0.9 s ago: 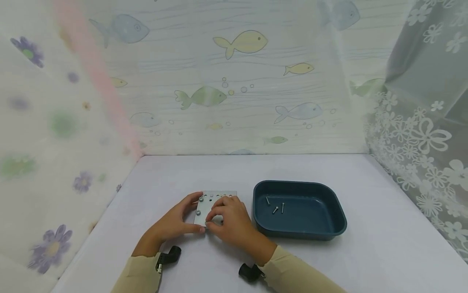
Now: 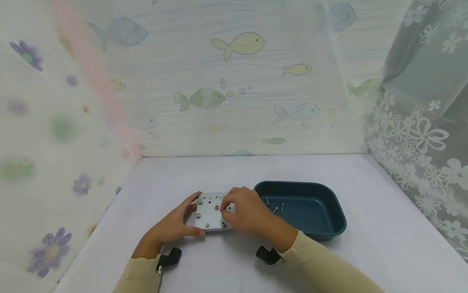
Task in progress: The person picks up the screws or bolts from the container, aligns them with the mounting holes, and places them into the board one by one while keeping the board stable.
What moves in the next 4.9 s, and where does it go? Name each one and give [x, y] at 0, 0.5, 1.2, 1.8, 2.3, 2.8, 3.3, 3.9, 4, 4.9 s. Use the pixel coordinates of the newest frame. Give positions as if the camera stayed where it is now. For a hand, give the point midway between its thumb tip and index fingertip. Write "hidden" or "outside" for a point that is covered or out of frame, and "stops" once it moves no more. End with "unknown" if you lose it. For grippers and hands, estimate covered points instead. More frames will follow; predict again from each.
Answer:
small silver screw: [267, 202] [267, 202] [267, 202] [267, 202] [268, 204] [267, 203] [267, 202] [263, 195] [260, 196] [235, 201]
right hand: [220, 212] [242, 196] [261, 198] [265, 202] [268, 206] [266, 209] [264, 202] [260, 196] [258, 195] [232, 200]

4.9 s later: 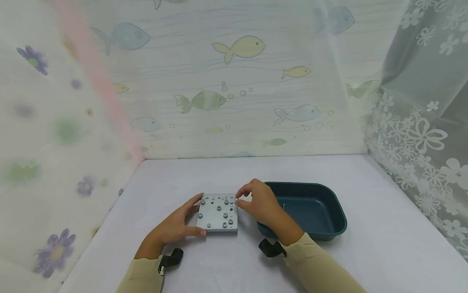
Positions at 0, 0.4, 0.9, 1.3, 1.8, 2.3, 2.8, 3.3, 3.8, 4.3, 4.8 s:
right hand: [233, 201] [230, 202] [229, 204] [228, 207] [229, 208] [230, 208] [230, 209] [231, 210] [235, 204] [250, 197] [264, 197]

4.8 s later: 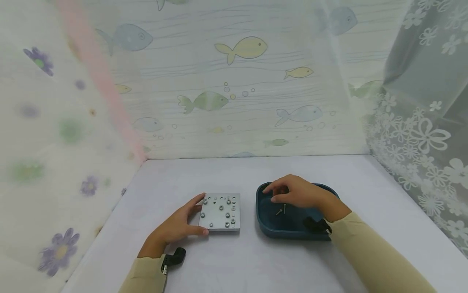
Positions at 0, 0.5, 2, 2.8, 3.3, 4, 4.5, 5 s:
small silver screw: [279, 212] [279, 212] [279, 212] [278, 211] [280, 210] [277, 204] [272, 201] [266, 198]
right hand: [266, 197] [277, 208] [282, 212] [277, 212] [280, 209] [277, 203] [270, 199] [263, 195]

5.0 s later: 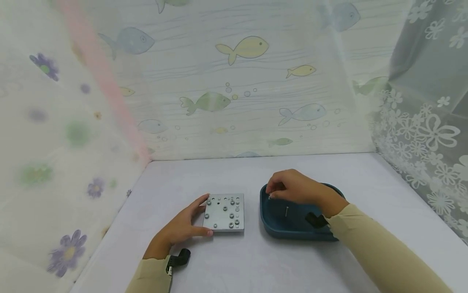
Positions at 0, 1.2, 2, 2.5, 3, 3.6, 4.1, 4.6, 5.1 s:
small silver screw: [269, 198] [238, 196] [219, 198] [218, 200] stops
right hand: [267, 195] [236, 194] [216, 198] [215, 199] [213, 199] [214, 202] [215, 203] [221, 197] [238, 195]

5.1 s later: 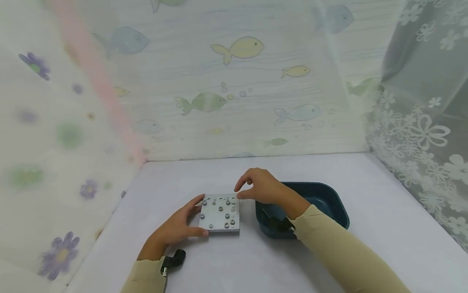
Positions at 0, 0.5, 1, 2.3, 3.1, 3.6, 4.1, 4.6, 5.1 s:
small silver screw: hidden [267, 214] [267, 214] [269, 213] [265, 203] [256, 196] [240, 189] [236, 192] [233, 195]
right hand: [234, 195] [251, 198] [263, 208] [269, 211] [264, 201] [253, 192] [240, 186] [233, 187] [230, 190]

